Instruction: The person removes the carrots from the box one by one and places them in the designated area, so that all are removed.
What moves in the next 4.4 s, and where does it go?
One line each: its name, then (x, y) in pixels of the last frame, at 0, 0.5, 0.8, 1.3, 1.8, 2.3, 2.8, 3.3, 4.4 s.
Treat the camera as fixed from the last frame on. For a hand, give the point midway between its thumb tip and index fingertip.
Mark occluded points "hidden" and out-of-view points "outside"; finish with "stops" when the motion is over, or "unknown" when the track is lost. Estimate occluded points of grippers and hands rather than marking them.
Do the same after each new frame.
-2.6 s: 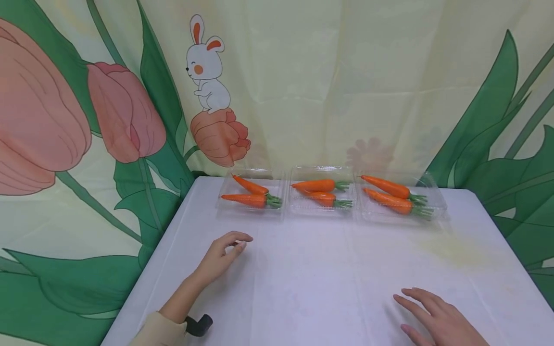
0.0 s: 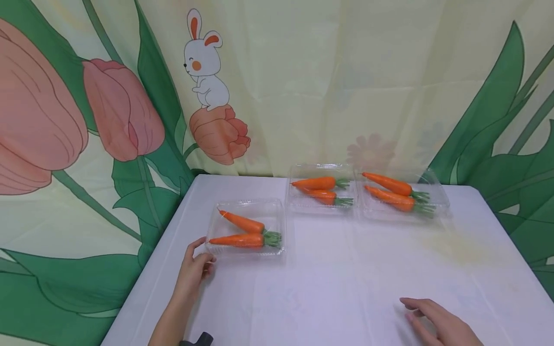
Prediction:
clear plastic clamshell box: (247, 230) (259, 245) (282, 253) (322, 269) (332, 270) (332, 270) (332, 268) (330, 269) (327, 261)
orange carrot with green top: (243, 240) (255, 256) (277, 265) (317, 280) (327, 283) (328, 284) (329, 282) (326, 283) (322, 275)
orange carrot with green top: (247, 225) (259, 237) (280, 246) (315, 257) (323, 260) (324, 261) (324, 259) (322, 258) (322, 254)
left hand: (209, 248) (219, 260) (239, 268) (275, 281) (284, 289) (284, 293) (285, 297) (284, 300) (281, 290)
right hand: (403, 313) (402, 309) (401, 308) (389, 305) (388, 306) (386, 307) (387, 299) (383, 306) (377, 301)

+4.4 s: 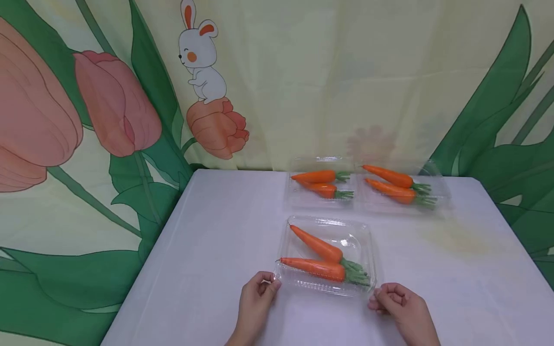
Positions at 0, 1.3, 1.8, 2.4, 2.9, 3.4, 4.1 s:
right hand: (378, 294) (375, 290) (374, 289) (382, 293) (387, 280) (384, 272) (383, 235)

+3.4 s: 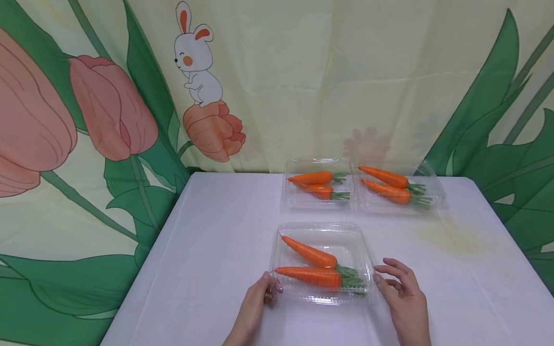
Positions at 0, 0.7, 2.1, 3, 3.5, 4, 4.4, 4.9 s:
clear plastic clamshell box: (322, 264) (323, 262) (323, 256) stops
right hand: (380, 271) (379, 235) (373, 212) (374, 212) (351, 231) (326, 265) (317, 285) (316, 289)

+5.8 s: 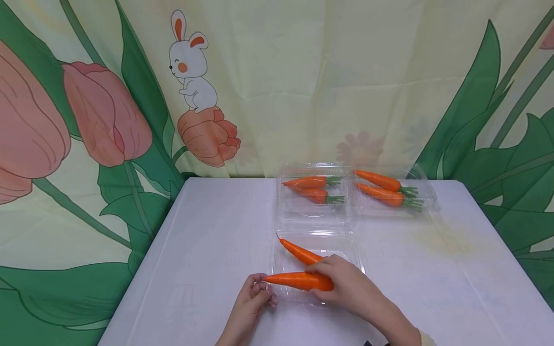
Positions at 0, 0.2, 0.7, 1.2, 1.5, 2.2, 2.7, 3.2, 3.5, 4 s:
orange carrot with green top: (310, 282) (317, 273) (335, 261) (369, 250) (385, 248) (411, 245) (420, 244) (421, 243) (422, 242) (420, 237)
right hand: (313, 285) (319, 277) (337, 265) (371, 256) (388, 254) (416, 250) (426, 248) (426, 246) stops

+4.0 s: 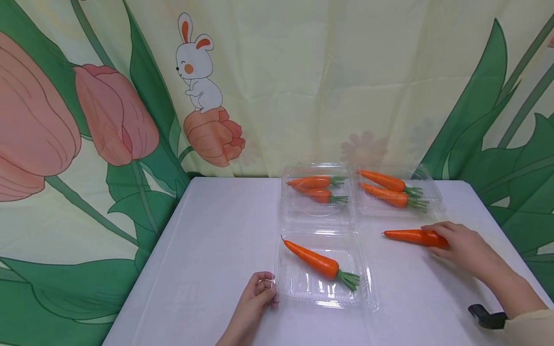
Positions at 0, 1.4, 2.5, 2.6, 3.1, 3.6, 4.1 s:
right hand: (430, 243) (367, 239) (338, 261) (337, 264) (335, 272) (334, 272) (332, 269)

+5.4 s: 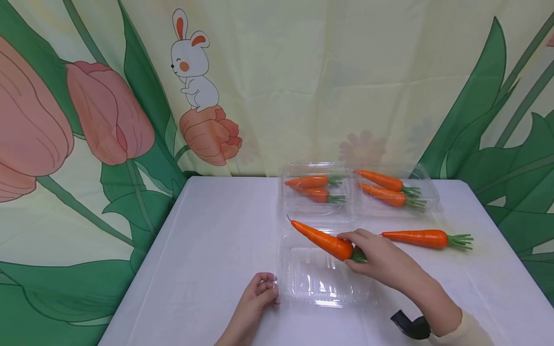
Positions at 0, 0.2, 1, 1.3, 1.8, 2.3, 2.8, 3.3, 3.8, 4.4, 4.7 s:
clear plastic clamshell box: (324, 256) (324, 257) (325, 262) (324, 262) (325, 262) (324, 263) (325, 263) (325, 263) (324, 265) (315, 270) (304, 270)
orange carrot with green top: (330, 244) (338, 241) (385, 249) (398, 255) (417, 260) (424, 261) (421, 262) (429, 258) stops
left hand: (280, 285) (280, 285) (278, 286) (278, 285) (278, 285) (279, 284) (280, 285) (279, 286) (279, 286) (268, 289) (255, 291)
right hand: (345, 254) (353, 253) (401, 262) (416, 267) (433, 271) (447, 268) (438, 270) (445, 265) (447, 261) (435, 255) (416, 245)

